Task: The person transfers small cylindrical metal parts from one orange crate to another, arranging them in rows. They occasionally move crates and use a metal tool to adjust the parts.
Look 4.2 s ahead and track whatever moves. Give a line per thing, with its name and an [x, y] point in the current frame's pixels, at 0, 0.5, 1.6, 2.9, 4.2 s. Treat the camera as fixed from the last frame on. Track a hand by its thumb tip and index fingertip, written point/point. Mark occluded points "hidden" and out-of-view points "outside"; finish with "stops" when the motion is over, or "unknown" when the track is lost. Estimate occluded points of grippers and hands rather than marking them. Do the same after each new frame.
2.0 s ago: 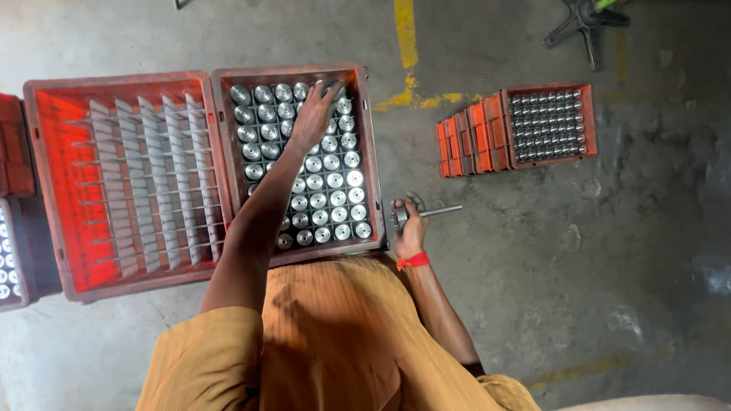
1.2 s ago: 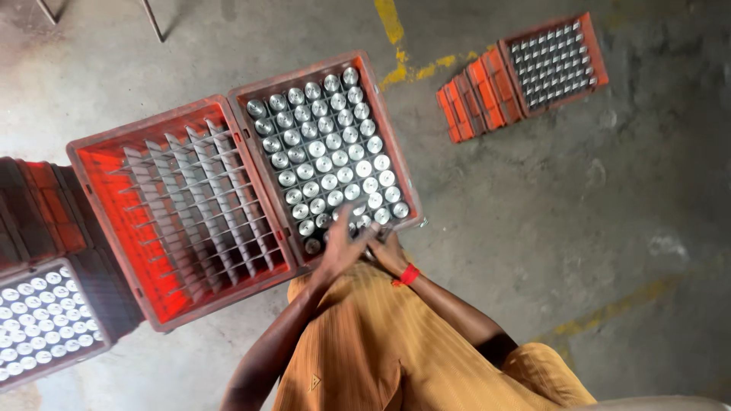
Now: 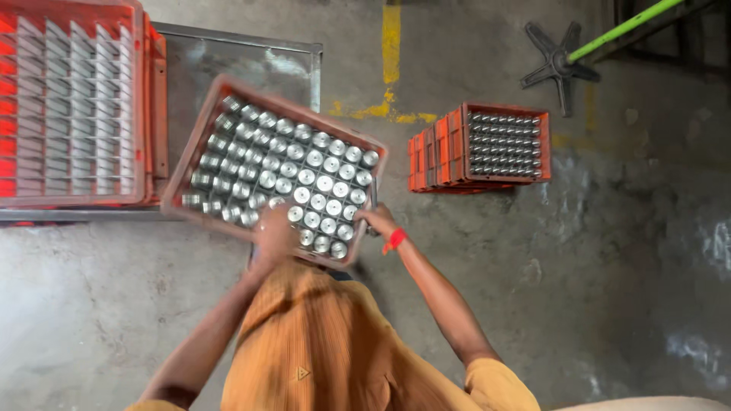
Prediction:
orange crate full of metal cylinders: [278, 174] [282, 205] [459, 157] [522, 126] [522, 126]
metal gauge tool with rod: [372, 223] hidden hidden [482, 185] [189, 147]
left hand: [290, 221]/[286, 208] [206, 223]/[206, 240] [397, 166]/[386, 172] [417, 210]/[411, 221] [210, 345]/[215, 345]
right hand: [343, 207]/[345, 208] [359, 194]/[369, 185] [488, 172]/[496, 174] [474, 178]/[474, 181] [122, 106]/[159, 126]

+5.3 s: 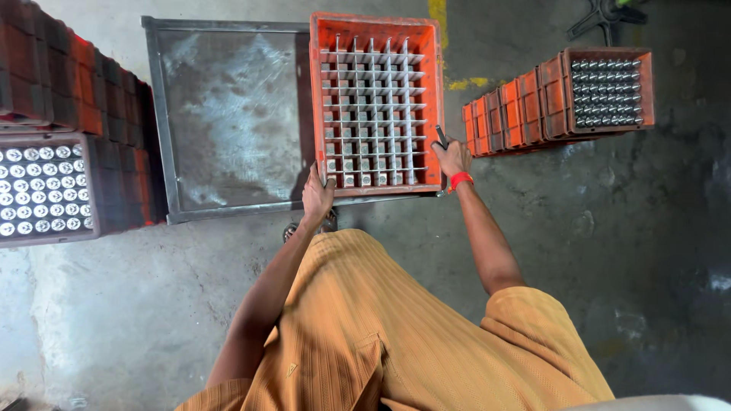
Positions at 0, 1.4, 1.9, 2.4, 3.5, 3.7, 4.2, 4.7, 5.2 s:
orange crate full of metal cylinders: [43, 188] [43, 188] [43, 188] [43, 188] [42, 208] [69, 225] [161, 277] [236, 329] [257, 203]
metal gauge tool with rod: [443, 142] [467, 137] [248, 228] [79, 212] [105, 229] [117, 263] [220, 319] [317, 372] [294, 302]
left hand: [336, 172]/[318, 146] [270, 193]/[259, 188] [182, 229]/[190, 211] [30, 289]/[30, 294] [7, 229]/outside [19, 208]/outside [115, 224]/[109, 235] [156, 289]/[151, 291] [263, 128]/[236, 119]
right hand: [425, 134]/[435, 138] [469, 111]/[459, 122] [238, 237]/[245, 230] [29, 200]/[62, 228] [67, 224]/[92, 223] [87, 247]/[104, 243] [198, 297]/[213, 296] [302, 358]/[309, 357] [280, 284]/[285, 282]

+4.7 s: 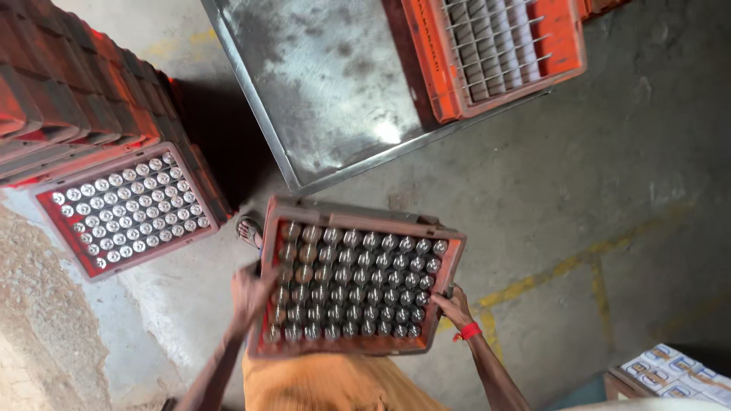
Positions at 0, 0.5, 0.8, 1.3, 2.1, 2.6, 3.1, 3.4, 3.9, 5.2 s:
orange crate with grid dividers: [500, 48] [500, 48] [500, 48] [500, 48] outside outside outside outside outside outside
orange crate full of metal cylinders: [360, 283] [349, 152] [340, 98] [336, 57] [334, 54] [339, 55] [341, 49] [352, 44] [374, 61] [374, 61]
metal gauge tool with rod: [448, 299] [418, 240] [394, 202] [386, 167] outside outside outside outside outside [503, 50]
small shiny metal cylinder: hidden hidden hidden hidden hidden hidden hidden hidden [411, 105] [493, 76]
left hand: [280, 267]/[272, 271] [339, 63]/[301, 63] outside outside [293, 127]/[257, 139] [340, 94]/[309, 99] [337, 98]/[312, 101] [338, 97]/[317, 100] [382, 107]/[371, 91] [470, 97]/[453, 86]
right hand: [429, 292]/[432, 289] [400, 227]/[401, 225] [376, 180]/[373, 183] [366, 146]/[363, 154] outside outside outside outside outside [487, 41]/[483, 34]

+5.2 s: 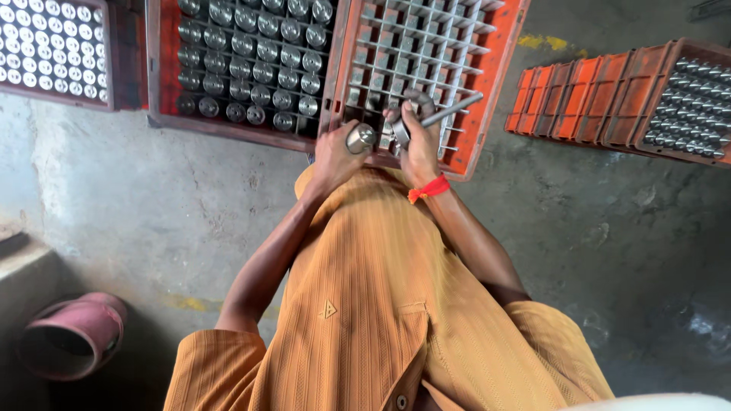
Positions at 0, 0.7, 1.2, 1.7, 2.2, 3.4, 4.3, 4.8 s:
metal gauge tool with rod: [416, 123] [444, 119] [447, 138] [424, 140] [420, 129] [418, 128] [412, 124] [449, 123]
small shiny metal cylinder: [307, 106] [307, 106] [307, 106] [294, 89] [395, 147] [369, 139] stops
left hand: [370, 146]/[363, 127] [350, 148]/[353, 133] [303, 122]/[299, 100] [328, 98]/[320, 91] [403, 158]/[394, 144] [321, 88]/[306, 65] [394, 156]/[386, 141] [376, 150]/[386, 143]
right hand: [405, 106]/[407, 97] [435, 101]/[436, 93] [457, 115]/[442, 124] [417, 125]/[413, 120] [406, 111]/[408, 105] [420, 109]/[408, 118] [398, 106]/[400, 100] [445, 107]/[445, 101]

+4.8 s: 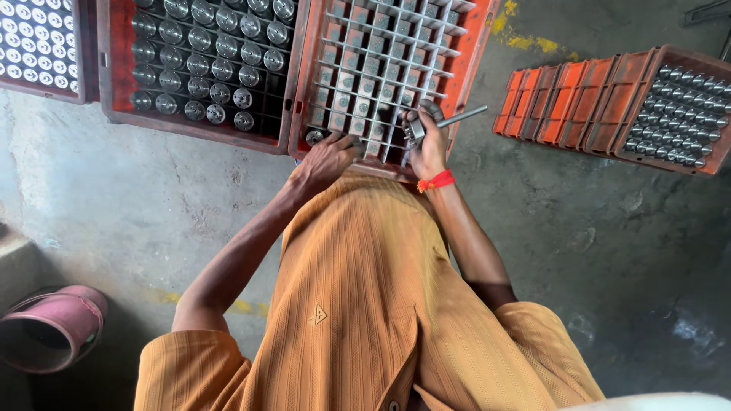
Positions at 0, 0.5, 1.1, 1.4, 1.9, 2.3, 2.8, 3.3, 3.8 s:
metal gauge tool with rod: [425, 127] [408, 136] [389, 124] [388, 125] [434, 128] [424, 144] [408, 143] [393, 112] [424, 128]
small shiny metal cylinder: hidden [278, 61] [312, 93] [360, 142] [378, 156] stops
small shiny metal cylinder: hidden hidden hidden hidden hidden hidden [255, 38] [357, 132] [378, 152]
left hand: [349, 153]/[359, 145] [287, 69]/[273, 43] [337, 95]/[327, 86] [365, 156]/[362, 138] [374, 163]/[379, 145] [309, 89]/[313, 88] [283, 44]/[263, 13] [360, 141]/[354, 126] [382, 168]/[377, 141]
right hand: [421, 110]/[421, 104] [402, 119]/[403, 113] [379, 109]/[380, 101] [378, 107]/[380, 100] [429, 109]/[430, 103] [421, 125]/[424, 118] [404, 124]/[405, 117] [383, 96]/[385, 91] [417, 110]/[419, 103]

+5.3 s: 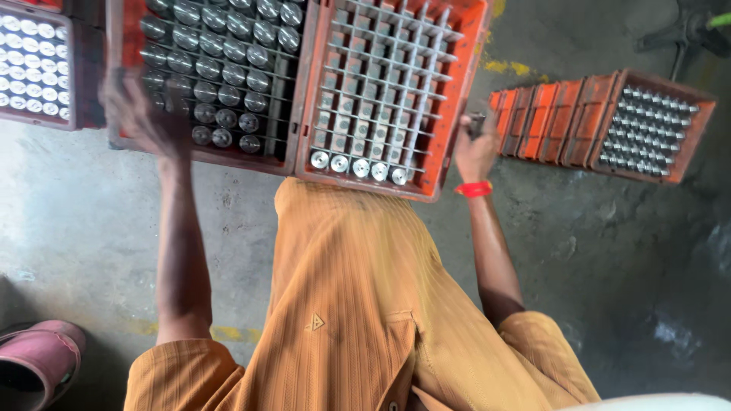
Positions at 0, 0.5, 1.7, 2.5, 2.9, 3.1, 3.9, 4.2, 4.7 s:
orange crate with grid dividers: [388, 89] [392, 80] [387, 73] [394, 91] stops
metal gauge tool with rod: [475, 126] [470, 101] [463, 106] [415, 168] [405, 148] [416, 155] [460, 165] [453, 173] [406, 168]
small shiny metal cylinder: hidden hidden hidden [260, 63] [375, 172] [388, 177] [412, 178] [413, 174] hidden
left hand: [160, 67]/[128, 61] [109, 65]/[126, 87] [181, 58]/[168, 41] [290, 88]/[293, 74] [379, 183]/[376, 165] [390, 186]/[384, 171] [379, 178]/[403, 173] [294, 71]/[287, 61] [302, 21]/outside
right hand: [459, 114]/[476, 98] [443, 101]/[473, 67] [458, 92]/[486, 78] [414, 150]/[409, 147] [396, 129]/[399, 123] [408, 139]/[409, 133] [460, 149]/[462, 143] [464, 155]/[454, 158] [408, 146]/[396, 152]

